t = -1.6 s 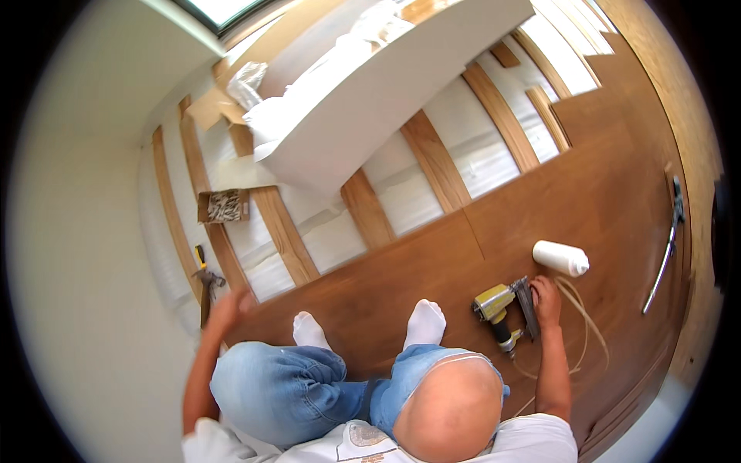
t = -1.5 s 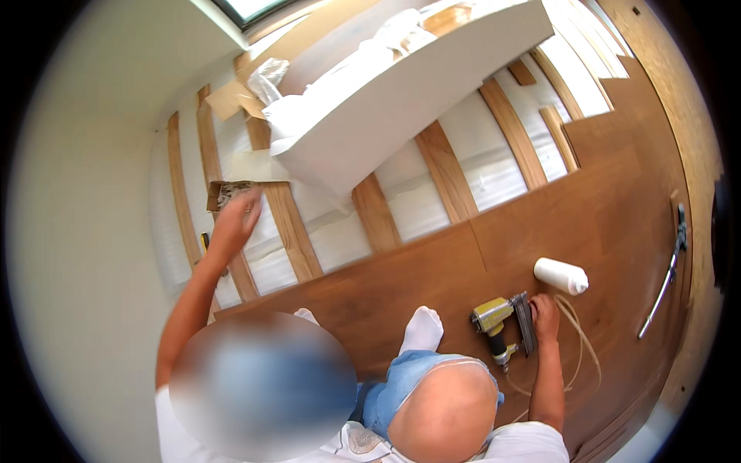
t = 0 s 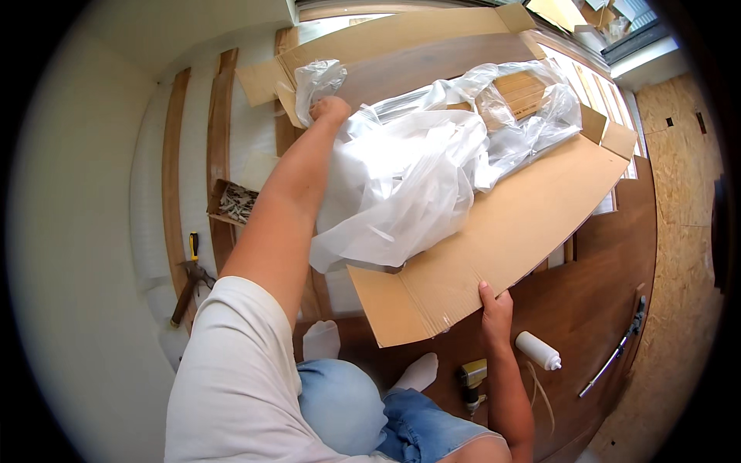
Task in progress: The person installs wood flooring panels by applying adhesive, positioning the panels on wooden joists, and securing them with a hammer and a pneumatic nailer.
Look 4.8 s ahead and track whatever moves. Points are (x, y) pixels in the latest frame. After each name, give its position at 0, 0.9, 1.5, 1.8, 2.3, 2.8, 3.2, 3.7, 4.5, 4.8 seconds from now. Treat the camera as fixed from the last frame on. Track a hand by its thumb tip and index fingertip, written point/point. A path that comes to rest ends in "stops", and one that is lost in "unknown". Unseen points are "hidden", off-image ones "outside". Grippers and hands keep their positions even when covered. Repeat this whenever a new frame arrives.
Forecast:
brown wood flooring plank: (423, 67) (452, 44) (463, 22) (438, 115) (449, 203) (559, 249) (553, 185) (392, 259) (450, 267) (442, 263)
long white cardboard flooring box: (463, 208) (471, 204) (457, 100) (428, 120) stops
translucent plastic wrapping: (405, 174) (405, 174) (405, 174) (405, 174) (405, 174) (333, 191) (334, 168) (327, 188) stops
left hand: (338, 105)/(323, 104) (383, 45)/(382, 49) outside (393, 196)/(379, 161) (328, 313)/(348, 285) (323, 229)/(325, 224) (302, 151)/(296, 152) (154, 253)/(175, 234) (303, 291)/(304, 297) (300, 283)/(297, 292)
right hand: (484, 282)/(482, 275) (464, 238)/(456, 231) (421, 90)/(402, 89) (510, 119)/(470, 115) (479, 150)/(460, 144) (607, 207)/(590, 187) (593, 175)/(575, 160) (441, 230)/(456, 239) (496, 228)/(501, 228) (514, 296)/(519, 295)

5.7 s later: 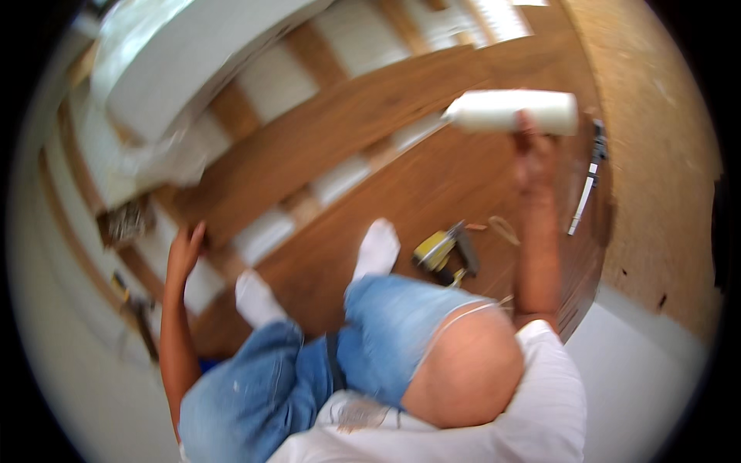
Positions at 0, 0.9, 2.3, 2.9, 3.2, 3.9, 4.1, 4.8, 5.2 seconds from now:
brown wood flooring plank: (313, 139) (306, 134) (331, 143) (341, 136) (327, 146) (323, 155) (330, 152) (336, 137) (338, 150)
white glue bottle: (514, 112) (279, 205) (482, 79) (518, 65) (527, 81) (514, 78) (523, 93) (508, 146) (515, 148)
left hand: (202, 224)/(196, 235) (214, 219)/(208, 241) (204, 247)/(203, 257) (201, 256)/(200, 260) (188, 266)/(185, 267) (193, 272)/(186, 275) (196, 267)/(188, 266) (208, 254)/(193, 255) (220, 266)/(208, 271)
right hand: (519, 114)/(526, 96) (291, 196)/(296, 179) (476, 74)/(484, 69) (511, 63)/(524, 58) (520, 84)/(532, 81) (513, 81)/(526, 82) (523, 94)/(535, 97) (499, 148)/(486, 147) (496, 154)/(492, 155)

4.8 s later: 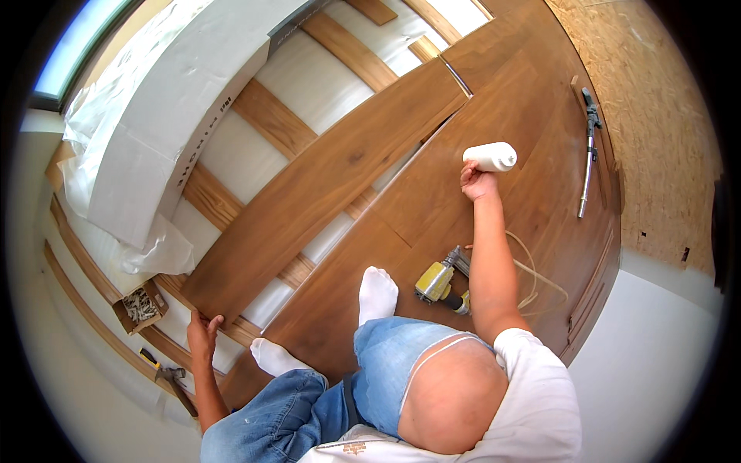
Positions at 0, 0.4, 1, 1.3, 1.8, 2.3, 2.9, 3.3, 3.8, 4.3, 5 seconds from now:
brown wood flooring plank: (318, 179) (323, 192) (331, 193) (313, 211) (310, 216) (331, 197) (327, 203) stops
claw hammer: (179, 390) (179, 390) (179, 390) (179, 390) (179, 390) (175, 378) (200, 283) (226, 167) (238, 176) (246, 177) (200, 258)
left hand: (220, 317)/(207, 319) (233, 326)/(223, 331) (246, 328)/(233, 332) (253, 322)/(234, 325) (185, 365)/(176, 362) (185, 387)/(179, 388) (210, 294)/(198, 288) (237, 171)/(228, 156) (246, 185)/(236, 175) (252, 187)/(243, 175) (212, 259)/(196, 252)
right hand: (484, 155)/(470, 157) (482, 162)/(478, 164) (386, 137)/(386, 141) (308, 136)/(307, 114) (336, 164)/(329, 138) (387, 170)/(390, 145) (365, 202)/(382, 147) (364, 199)/(379, 147) (364, 197)/(378, 149) (365, 201)/(381, 149) (366, 190)/(379, 149)

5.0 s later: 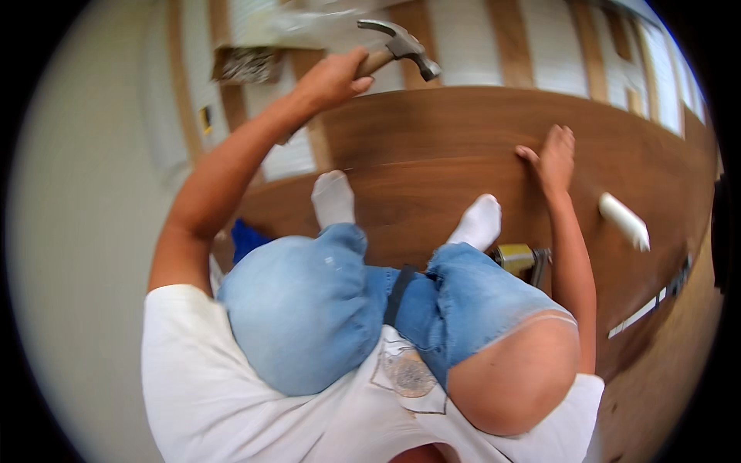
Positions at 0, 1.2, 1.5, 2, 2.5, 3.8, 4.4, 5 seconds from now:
claw hammer: (365, 67) (292, 163) (276, 173) (264, 166) (244, 143) (248, 157) (250, 135) (278, 122)
blue cloth: (247, 240) (247, 240) (247, 240) (247, 240) (247, 240) (351, 172) (431, 162) (600, 163)
left hand: (370, 78)/(358, 62) (305, 165)/(296, 161) (286, 177)/(278, 169) (273, 171)/(269, 168) (251, 159)/(240, 147) (291, 181)/(294, 173) (258, 144)/(251, 135) (283, 131)/(276, 125)
right hand: (523, 147)/(557, 129) (529, 152)/(563, 131) (510, 159)/(549, 136) (501, 169)/(539, 150) (507, 189)/(531, 171) (379, 201)/(354, 179) (451, 190)/(436, 174) (573, 156)/(592, 142)

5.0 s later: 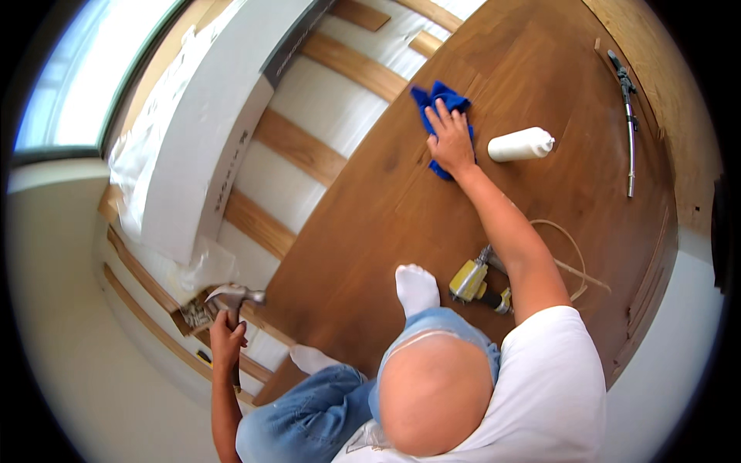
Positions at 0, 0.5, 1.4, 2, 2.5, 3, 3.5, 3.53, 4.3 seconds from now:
claw hammer: (232, 322) (304, 133) (323, 126) (275, 217) (238, 292) (269, 360) (268, 357) (264, 356) (257, 352)
blue cloth: (442, 119) (485, 60) (448, 150) (450, 172) (408, 207) (423, 251) (456, 208) (460, 211) (443, 226)
left hand: (242, 323)/(236, 322) (307, 146)/(295, 144) (328, 139)/(314, 137) (280, 222)/(268, 221) (252, 285)/(242, 289) (280, 352)/(280, 358) (278, 351)/(276, 353) (275, 350)/(273, 353) (256, 337)/(254, 344)
right hand: (433, 134)/(431, 107) (472, 62)/(478, 54) (446, 192)/(440, 166) (459, 196)/(452, 175) (436, 223)/(414, 206) (471, 246)/(451, 243) (495, 194)/(477, 180) (498, 196)/(481, 181) (525, 256)/(528, 250)

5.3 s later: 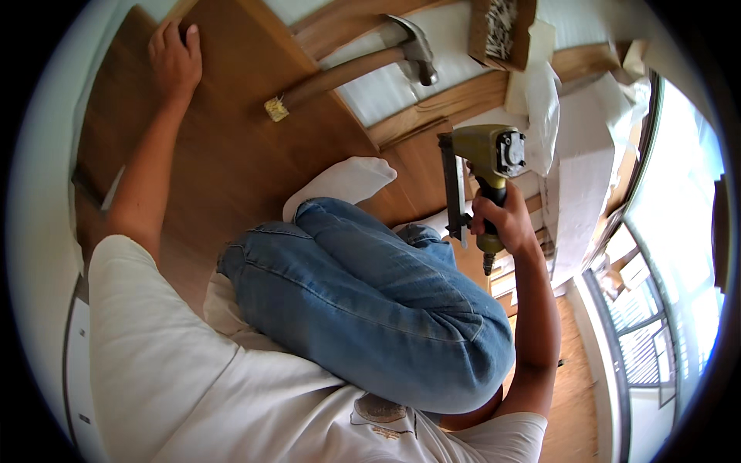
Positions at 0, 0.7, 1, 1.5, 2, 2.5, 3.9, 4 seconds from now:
yellow pneumatic nailer: (483, 179) (436, 159) (457, 152) (467, 149) (529, 229) (498, 223) (500, 242) (500, 246)
left hand: (195, 25)/(180, 16) (193, 23)/(180, 15) (193, 22)/(182, 14) (189, 27)/(177, 19) (181, 28)/(168, 17) (182, 10)/(164, 21) (179, 11)/(167, 21) (175, 8)/(164, 18)
right hand: (479, 203)/(478, 197) (454, 181)/(444, 166) (469, 170)/(467, 162) (476, 169)/(472, 158) (526, 229)/(516, 218) (494, 224)/(487, 217) (496, 246)/(486, 236) (496, 251)/(485, 239)

